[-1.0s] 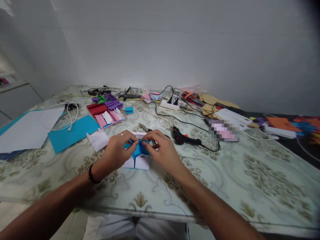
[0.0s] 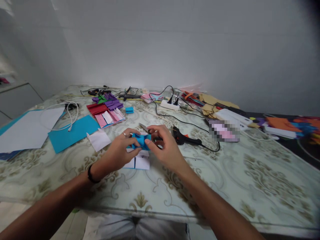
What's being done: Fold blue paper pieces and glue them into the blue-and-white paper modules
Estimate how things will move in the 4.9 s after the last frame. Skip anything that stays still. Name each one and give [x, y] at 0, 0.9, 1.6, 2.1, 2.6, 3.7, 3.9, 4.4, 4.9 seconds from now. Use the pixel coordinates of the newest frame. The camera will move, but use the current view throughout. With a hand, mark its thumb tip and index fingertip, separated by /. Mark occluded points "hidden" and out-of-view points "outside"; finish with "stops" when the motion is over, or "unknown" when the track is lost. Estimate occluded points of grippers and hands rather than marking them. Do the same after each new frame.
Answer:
left hand: [140, 147]/[139, 150] [140, 145]/[140, 146] [138, 143]/[139, 144] [140, 145]/[140, 129] [140, 143]/[136, 126] [139, 144]/[138, 128] [140, 144]/[139, 128] [141, 145]/[141, 129] [142, 147]/[141, 129]
right hand: [146, 140]/[146, 130] [144, 144]/[144, 145] [145, 143]/[142, 136] [143, 143]/[146, 124] [144, 144]/[147, 123] [142, 146]/[145, 129] stops

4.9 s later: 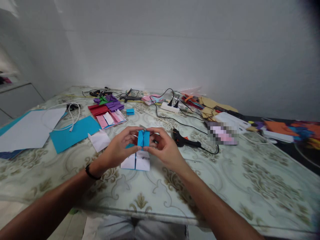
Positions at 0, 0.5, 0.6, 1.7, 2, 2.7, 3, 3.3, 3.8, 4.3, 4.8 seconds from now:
small folded blue paper piece: [143, 139] [145, 141] [145, 141] [140, 147] [143, 143] [143, 144] [143, 142] [143, 143] [142, 145] [142, 144] [144, 143]
left hand: [143, 148]/[143, 130] [143, 148]/[144, 131] [143, 146]/[143, 133] [142, 146]/[137, 142] [140, 142]/[135, 140] [143, 147]/[138, 150] [142, 145]/[139, 149] [145, 143]/[138, 149] [145, 147]/[141, 150] [145, 144]/[141, 152] [146, 143]/[138, 152]
right hand: [142, 147]/[145, 131] [147, 143]/[146, 133] [146, 144]/[146, 134] [142, 148]/[145, 150] [143, 146]/[145, 147] [142, 147]/[145, 148] [142, 144]/[144, 146] [144, 141]/[148, 148] [145, 140]/[148, 150] [143, 143]/[150, 151] [148, 139]/[152, 149]

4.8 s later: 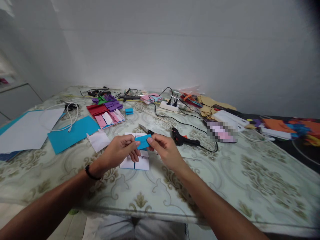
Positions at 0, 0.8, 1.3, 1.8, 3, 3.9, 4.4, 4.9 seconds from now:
left hand: [144, 143]/[137, 152] [145, 148]/[140, 154] [145, 147]/[139, 160] [146, 146]/[140, 157] [137, 143]/[135, 146] [132, 142]/[130, 144] [134, 140]/[132, 143] [138, 141]/[136, 143]
right hand: [147, 138]/[151, 149] [142, 145]/[148, 152] [142, 145]/[145, 153] [145, 144]/[149, 154] [140, 143]/[150, 153] [146, 146]/[150, 150] [146, 141]/[150, 147] [143, 139]/[147, 146]

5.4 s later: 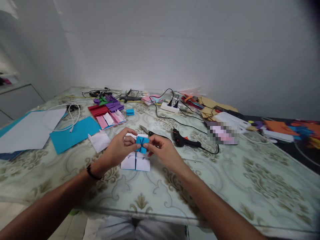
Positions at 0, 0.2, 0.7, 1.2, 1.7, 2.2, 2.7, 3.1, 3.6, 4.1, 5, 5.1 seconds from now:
small folded blue paper piece: [142, 144] [141, 148] [142, 144] [143, 147] [141, 144] [142, 146] [142, 149] [144, 152] [143, 149] [143, 147] stops
left hand: [142, 147]/[137, 137] [143, 151]/[143, 145] [141, 139]/[140, 146] [144, 147]/[142, 149] [145, 145]/[137, 148] [145, 146]/[138, 151] [147, 149]/[140, 156] [148, 155]/[138, 160] [146, 150]/[139, 158] [144, 149]/[137, 157] [141, 145]/[136, 149] [141, 145]/[136, 149]
right hand: [142, 145]/[147, 146] [143, 146]/[144, 142] [141, 148]/[143, 149] [142, 148]/[144, 150] [141, 145]/[147, 151] [142, 144]/[147, 152] [143, 143]/[152, 155] [144, 144]/[152, 157] [143, 145]/[151, 155] stops

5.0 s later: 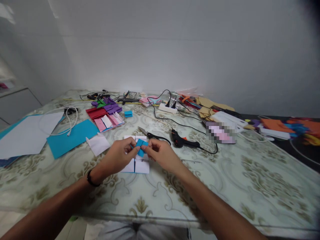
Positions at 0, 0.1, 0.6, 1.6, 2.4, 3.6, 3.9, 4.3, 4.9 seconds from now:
left hand: [139, 148]/[134, 152] [139, 147]/[134, 151] [135, 147]/[132, 150] [133, 146]/[136, 142] [130, 147]/[136, 143] [135, 146]/[143, 143] [138, 147]/[144, 145] [136, 145]/[140, 146] [134, 147]/[137, 147]
right hand: [141, 147]/[148, 154] [140, 146]/[149, 155] [144, 148]/[151, 153] [146, 150]/[151, 153] [146, 150]/[141, 145] [144, 147]/[140, 142] [144, 146]/[141, 145] [143, 147]/[143, 146] [145, 149]/[143, 148]

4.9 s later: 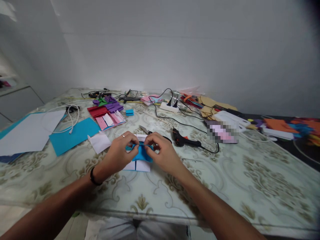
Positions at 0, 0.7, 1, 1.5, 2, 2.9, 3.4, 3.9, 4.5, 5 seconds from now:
small folded blue paper piece: [142, 151] [142, 151] [142, 152] [142, 152] [143, 150] [143, 145] [142, 143] [142, 143] [141, 147] [142, 147]
left hand: [135, 145]/[138, 145] [135, 144]/[137, 145] [138, 146]/[140, 148] [138, 146]/[139, 149] [137, 147]/[138, 143] [139, 143]/[140, 139] [138, 142]/[137, 138] [138, 141]/[135, 141] [141, 146]/[142, 139] [142, 143]/[137, 145]
right hand: [146, 147]/[145, 146] [146, 147]/[145, 147] [145, 148]/[146, 149] [145, 147]/[144, 148] [147, 143]/[147, 144] [144, 144]/[144, 140] [145, 144]/[146, 137] [143, 145]/[147, 136] [142, 145]/[147, 148] [141, 149]/[143, 149]

